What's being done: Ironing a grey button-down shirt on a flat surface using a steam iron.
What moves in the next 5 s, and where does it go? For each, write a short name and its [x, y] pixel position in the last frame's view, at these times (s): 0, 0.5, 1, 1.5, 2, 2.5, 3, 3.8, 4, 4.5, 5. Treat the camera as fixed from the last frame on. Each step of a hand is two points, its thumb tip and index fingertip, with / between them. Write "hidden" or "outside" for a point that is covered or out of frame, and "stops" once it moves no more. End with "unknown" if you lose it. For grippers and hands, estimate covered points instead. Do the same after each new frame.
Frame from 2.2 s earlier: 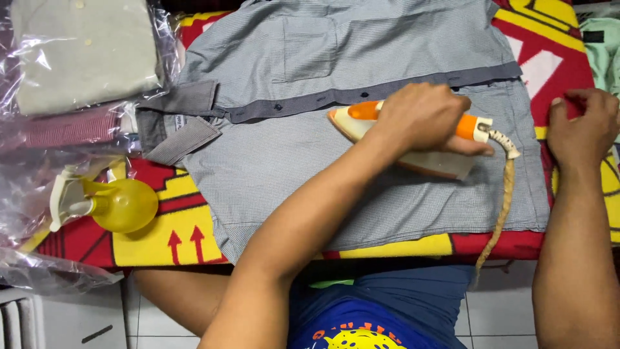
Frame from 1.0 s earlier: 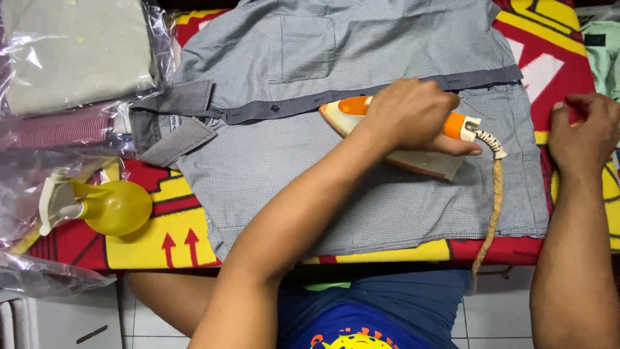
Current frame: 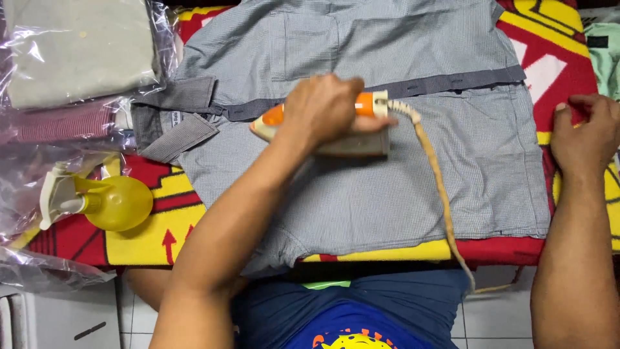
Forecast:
orange and cream iron: [327, 124] [327, 182] [367, 192] [419, 175] [423, 171] [433, 175] [556, 176] [445, 153] [507, 146] [550, 155] [547, 140]
left hand: [395, 123]/[343, 105] [397, 185]/[345, 164] [444, 213]/[391, 185] [504, 202]/[454, 162] [288, 158]/[259, 123] [277, 167]/[252, 131] [274, 169]/[246, 128] [301, 145]/[284, 107] [300, 147]/[283, 103] [299, 146]/[282, 102] [289, 146]/[280, 104]
right hand: [566, 110]/[575, 104] [569, 106]/[579, 98] [571, 104]/[583, 95] [562, 104]/[574, 97] [526, 94]/[545, 64] [408, 158]/[409, 140] [566, 139]/[590, 149] [429, 116]/[447, 111] [508, 100]/[536, 104] [543, 115]/[581, 117] [536, 108]/[579, 90]

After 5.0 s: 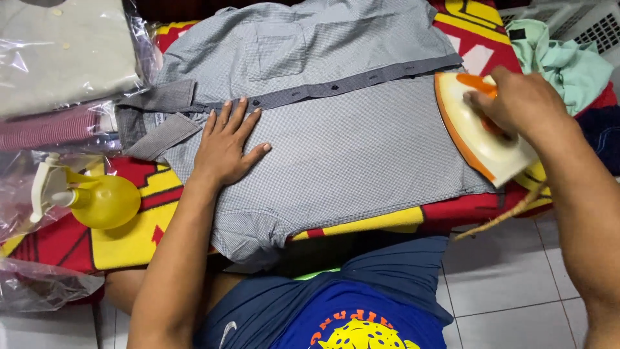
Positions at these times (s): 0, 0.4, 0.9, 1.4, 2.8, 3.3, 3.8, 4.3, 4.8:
orange and cream iron: [484, 126] [528, 163] [487, 142] [482, 142] [343, 180] [350, 179] [350, 179] [350, 179] [366, 178]
right hand: [469, 96]/[497, 81] [516, 134]/[549, 129] [476, 107]/[506, 108] [472, 113]/[502, 103] [313, 160]/[334, 142] [493, 177]/[508, 181] [509, 157]/[528, 144] [481, 141]/[497, 117] [363, 170]/[343, 135]

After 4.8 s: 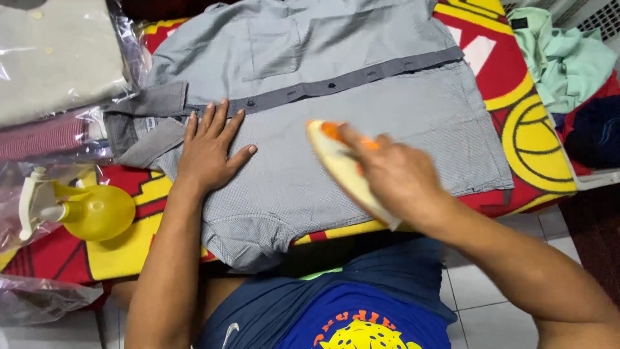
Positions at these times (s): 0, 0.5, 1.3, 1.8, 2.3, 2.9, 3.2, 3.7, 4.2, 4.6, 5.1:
orange and cream iron: [366, 173] [506, 139] [507, 144] [487, 104] [510, 146] [491, 94] [490, 97] [501, 135] [467, 110] [466, 113] [466, 127]
right hand: [362, 164]/[341, 129] [522, 131]/[523, 83] [513, 127]/[520, 89] [492, 79]/[501, 47] [519, 134]/[525, 95] [495, 70]/[510, 46] [490, 73]/[507, 52] [504, 116]/[523, 93] [469, 84]/[482, 63] [467, 86]/[475, 62] [468, 98]/[472, 73]

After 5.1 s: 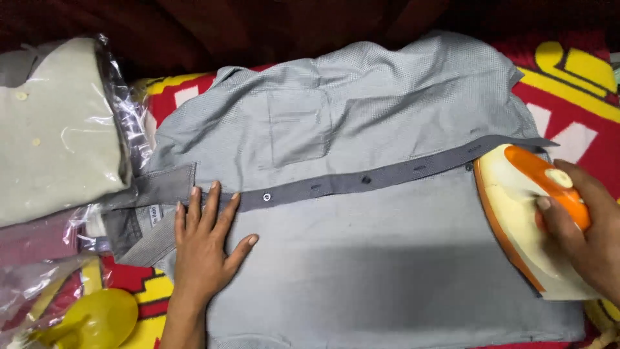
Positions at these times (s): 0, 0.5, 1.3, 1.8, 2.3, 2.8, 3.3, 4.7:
orange and cream iron: [536, 219] [556, 231] [581, 248] [589, 276] [554, 305] [323, 324] [502, 293] [240, 297]
left hand: [256, 239]/[236, 195] [257, 237]/[237, 193] [251, 237]/[232, 195] [248, 237]/[228, 195] [241, 234]/[224, 196] [228, 226]/[228, 196] [229, 230]/[225, 198] [52, 267]/[112, 193]
right hand: [548, 203]/[561, 165] [576, 210]/[598, 183] [601, 225]/outside [609, 255]/outside [556, 292]/[548, 243] [303, 325]/[293, 270] [499, 276]/[521, 233] [213, 296]/[208, 269]

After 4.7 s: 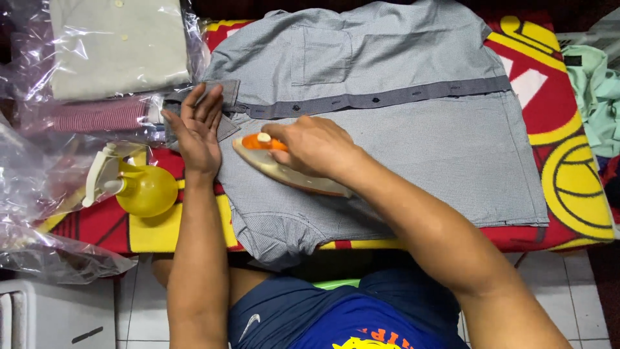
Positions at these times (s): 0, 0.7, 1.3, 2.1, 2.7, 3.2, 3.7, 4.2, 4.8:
orange and cream iron: [294, 162] [270, 152] [307, 184] [341, 191] [369, 216] [526, 182] [339, 171] [425, 157] [542, 168]
left hand: [160, 116]/[201, 81] [147, 130]/[197, 99] [160, 118]/[209, 103] [235, 117]/[234, 114] [238, 121]/[237, 115] [246, 125]/[239, 111] stops
right hand: [277, 153]/[271, 140] [249, 146]/[244, 131] [295, 182]/[289, 175] [325, 187]/[317, 164] [367, 225]/[349, 201] [529, 163]/[546, 144] [322, 162]/[316, 136] [421, 135]/[434, 110] [552, 144]/[573, 129]

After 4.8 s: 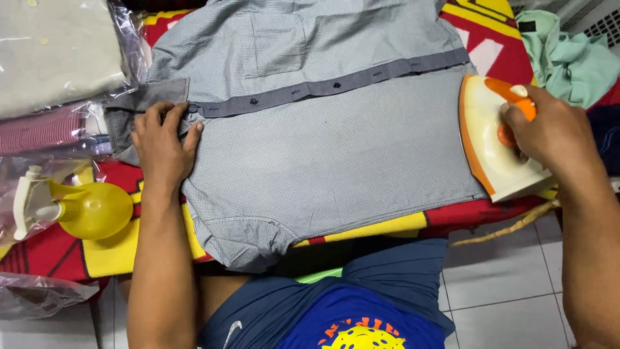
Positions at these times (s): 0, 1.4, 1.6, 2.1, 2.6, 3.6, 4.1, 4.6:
orange and cream iron: [504, 136] [499, 103] [509, 132] [508, 127] [496, 128] [472, 131] [429, 116] [432, 147]
right hand: [512, 111]/[531, 93] [510, 76]/[531, 58] [519, 106]/[540, 84] [519, 101]/[539, 81] [504, 104]/[521, 83] [474, 106]/[492, 85] [431, 87]/[447, 68] [429, 125]/[443, 102]

